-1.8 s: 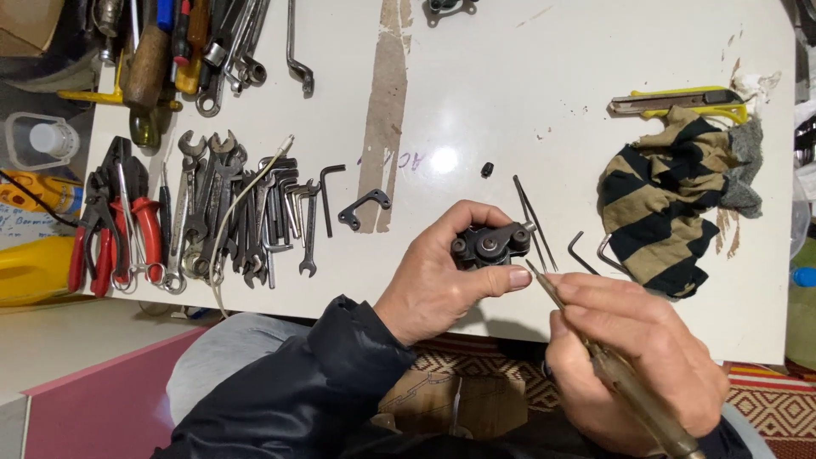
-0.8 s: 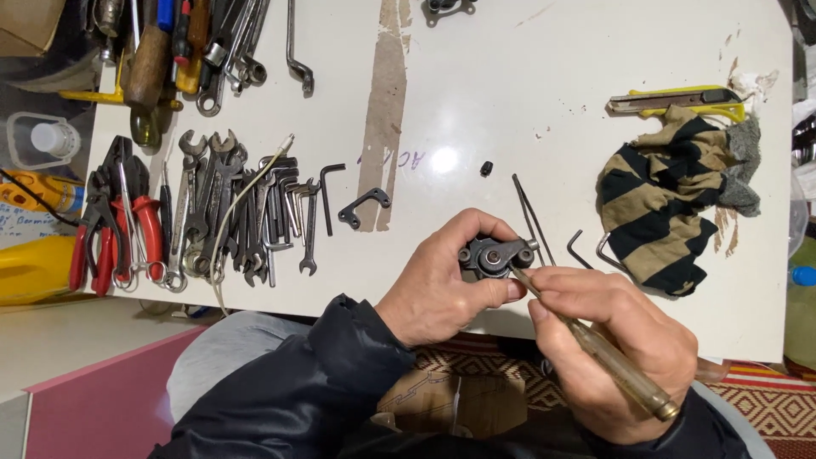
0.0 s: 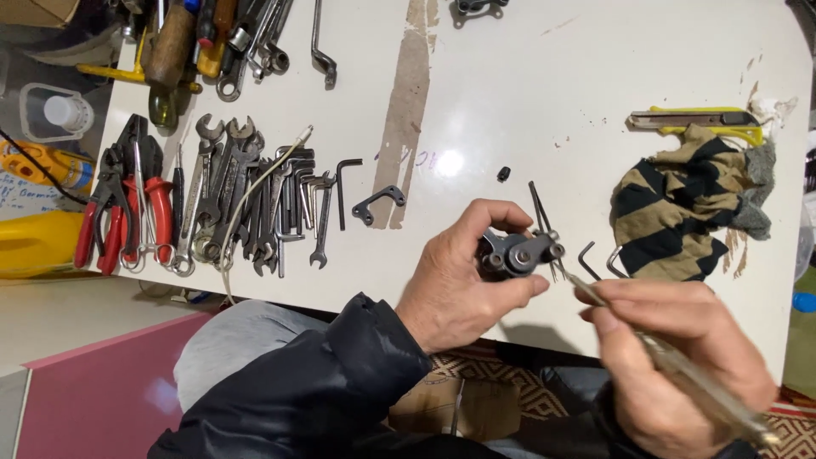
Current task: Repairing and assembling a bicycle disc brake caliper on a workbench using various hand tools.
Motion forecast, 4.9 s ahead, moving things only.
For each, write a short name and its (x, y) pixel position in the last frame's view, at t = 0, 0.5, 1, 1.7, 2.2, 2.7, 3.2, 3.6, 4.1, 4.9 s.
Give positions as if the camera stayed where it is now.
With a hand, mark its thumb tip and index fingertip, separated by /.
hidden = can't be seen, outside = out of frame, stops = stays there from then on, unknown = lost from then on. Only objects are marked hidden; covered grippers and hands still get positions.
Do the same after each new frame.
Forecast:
black disc brake caliper: (516, 252) (535, 254) (536, 259) (528, 262) (539, 267) (563, 259) (550, 265) (531, 253) (531, 256) (526, 258)
clear-handled tester screwdriver: (663, 353) (678, 329) (673, 318) (685, 324) (604, 296) (682, 277) (702, 276) (728, 341) (647, 346) (622, 363)
left hand: (540, 284)/(524, 228) (543, 276)/(547, 221) (493, 282)/(540, 220) (490, 282)/(522, 227) (502, 262)/(536, 243) (564, 324)/(533, 221) (557, 295)/(571, 257) (552, 279)/(556, 238) (555, 282)/(561, 241) (550, 287)/(555, 254)
right hand: (595, 302)/(617, 303) (616, 298)/(625, 290) (615, 296)/(645, 276) (627, 294)/(677, 293) (535, 310)/(556, 262) (604, 284)/(598, 272) (637, 279)/(604, 264) (726, 331)/(673, 286) (585, 302)/(598, 290) (552, 305)/(561, 305)

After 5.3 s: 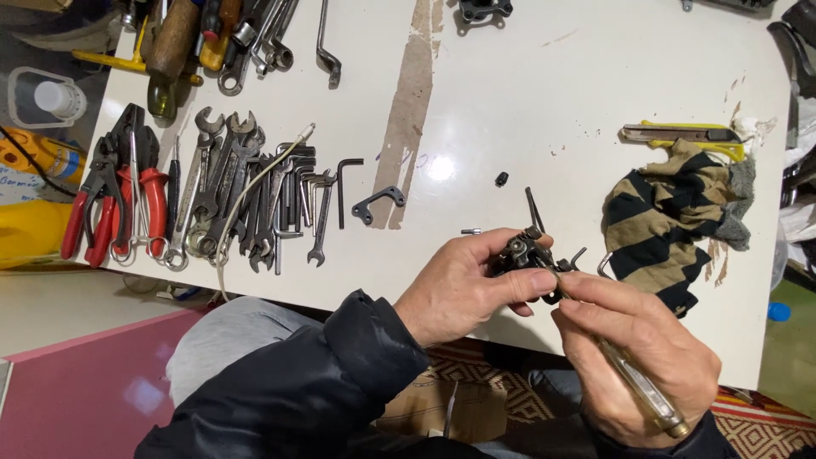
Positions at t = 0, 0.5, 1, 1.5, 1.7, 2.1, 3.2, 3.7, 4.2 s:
black disc brake caliper: (525, 258) (527, 262) (526, 253) (534, 254) (531, 259) (526, 256) (534, 239) (542, 259) (521, 232)
clear-handled tester screwdriver: (621, 363) (612, 369) (659, 366) (687, 312) (636, 272) (610, 245) (621, 216) stops
left hand: (551, 282)/(558, 250) (549, 287)/(558, 252) (547, 279)/(538, 230) (538, 259)/(555, 235) (516, 230)/(552, 238) (497, 213)/(551, 217) (503, 221)/(542, 204) (552, 262)/(557, 247) (510, 213)/(525, 226)
right hand: (550, 318)/(557, 308) (548, 319)/(553, 315) (601, 328)/(624, 311) (627, 252)/(632, 243) (619, 245)/(607, 233) (601, 240)/(597, 213) (534, 273)/(553, 218) (562, 269)/(564, 222) (588, 238)/(581, 224)

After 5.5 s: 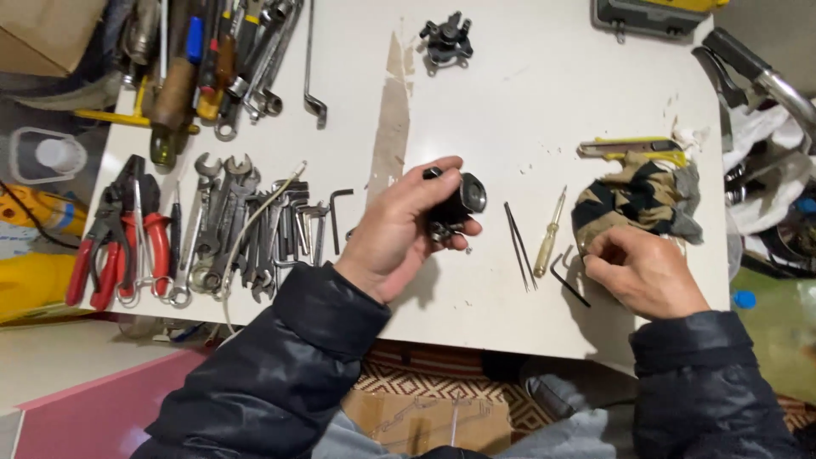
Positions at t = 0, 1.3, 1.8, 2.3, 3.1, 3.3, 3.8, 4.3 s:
black disc brake caliper: (455, 204) (490, 212) (482, 225) (484, 239) (486, 233) (487, 231) (492, 243) (493, 237)
silver hex key: hidden (536, 260) (540, 237) (515, 241) (542, 256) (523, 279) (527, 301) (533, 283)
left hand: (453, 177)/(462, 163) (516, 214)/(507, 180) (514, 214)/(503, 217) (499, 194)/(496, 228) (503, 189)/(489, 227) (515, 202)/(494, 233) (529, 236)/(516, 235) (529, 216)/(506, 243)
right hand: (590, 260)/(592, 263) (550, 242)/(529, 242) (539, 241)/(527, 264) (520, 258)/(515, 258) (549, 249)/(531, 247) (522, 250)/(508, 281) (527, 251)/(519, 298) (520, 280)/(518, 291)

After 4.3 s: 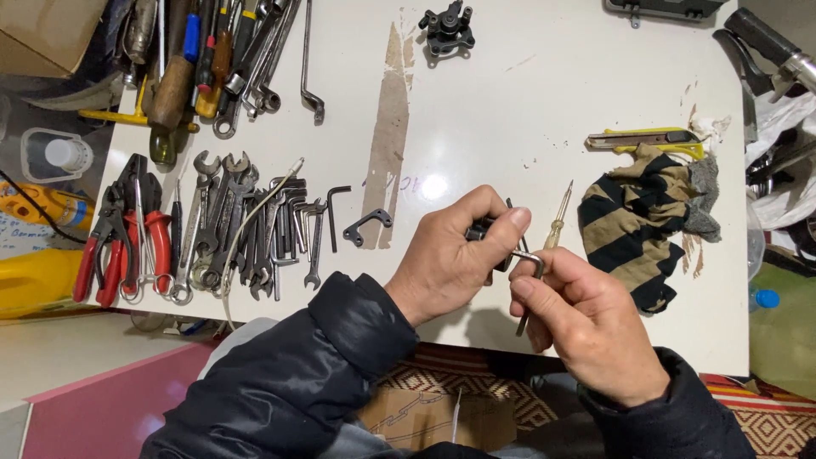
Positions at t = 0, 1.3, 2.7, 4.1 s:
black disc brake caliper: (486, 238) (482, 240) (490, 249) (496, 260)
silver hex key: (532, 286) (529, 281) (537, 291) (538, 312)
left hand: (523, 217)/(500, 244) (516, 215)/(497, 241) (520, 222)/(497, 250) (531, 266)/(513, 246)
right hand: (518, 282)/(515, 293) (527, 267)/(510, 286) (525, 279)/(523, 317) (543, 275)/(526, 287)

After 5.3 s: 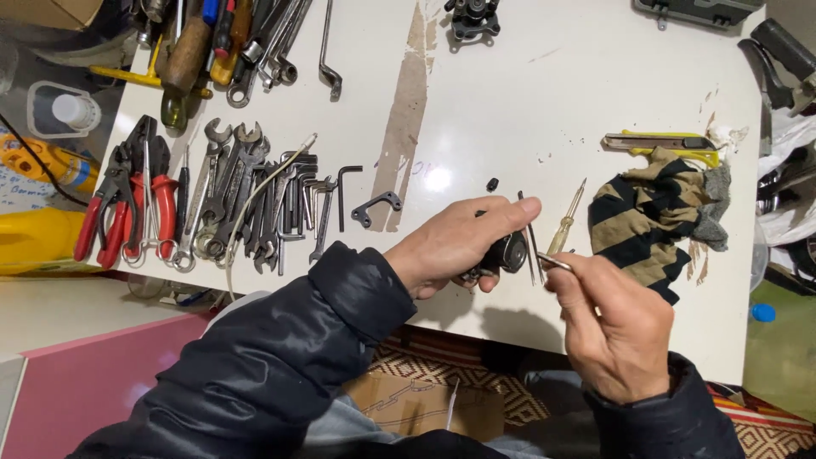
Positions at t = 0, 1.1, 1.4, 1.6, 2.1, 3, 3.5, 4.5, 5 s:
black disc brake caliper: (501, 252) (497, 271) (513, 252) (510, 247) (489, 286) (508, 258) (502, 226) (516, 230) (513, 234)
silver hex key: (555, 264) (550, 271) (548, 273) (540, 272) (515, 301) (535, 274) (553, 248) hidden hidden
left hand: (535, 200)/(509, 241) (540, 228)/(521, 269) (544, 204)/(513, 242) (540, 209)/(511, 243) (536, 254)/(522, 291) (535, 213)/(511, 252) (506, 177)/(519, 204) (517, 185)/(512, 214) (519, 175)/(522, 214)
right hand: (560, 270)/(546, 264) (542, 279)/(532, 279) (545, 272)/(534, 287) (539, 273)/(528, 296) (528, 294)/(521, 293) (533, 282)/(527, 289) (554, 257)/(543, 252) (509, 252)/(533, 204) (510, 255)/(533, 211)

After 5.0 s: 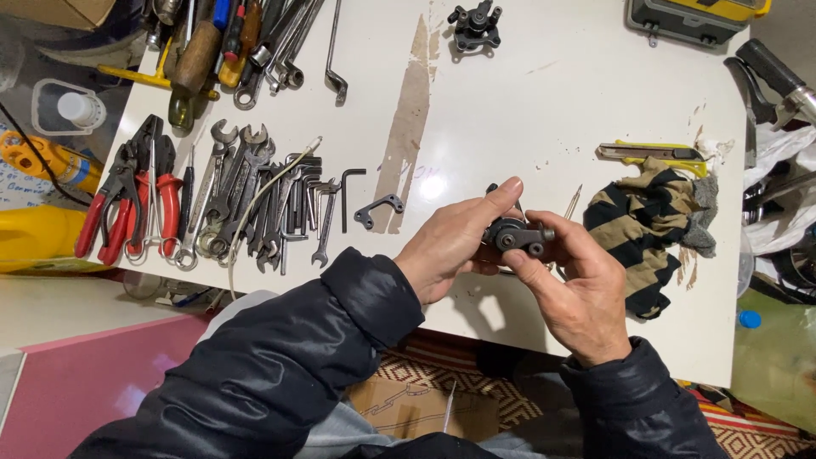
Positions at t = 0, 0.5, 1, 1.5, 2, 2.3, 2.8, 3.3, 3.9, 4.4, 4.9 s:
black disc brake caliper: (514, 235) (507, 240) (505, 251) (501, 255) (495, 256) (497, 257) (496, 258) (497, 257) (530, 229) (529, 229) (506, 227)
left hand: (521, 177)/(522, 217) (509, 167)/(545, 212) (516, 173)/(538, 254) (515, 179)/(545, 237) (510, 177)/(529, 238) (514, 177)/(545, 257) (511, 181)/(544, 252) (509, 176)/(549, 246) (521, 204)/(536, 217) (526, 210)/(535, 217) (513, 197)/(533, 214)
right hand: (511, 255)/(533, 213) (499, 262)/(531, 248) (487, 284)/(525, 214) (487, 291)/(521, 219) (484, 294)/(524, 217) (486, 288)/(516, 217) (483, 294)/(519, 219) (488, 292)/(516, 218) (518, 272)/(550, 203) (517, 272)/(546, 202) (514, 272)/(546, 193)

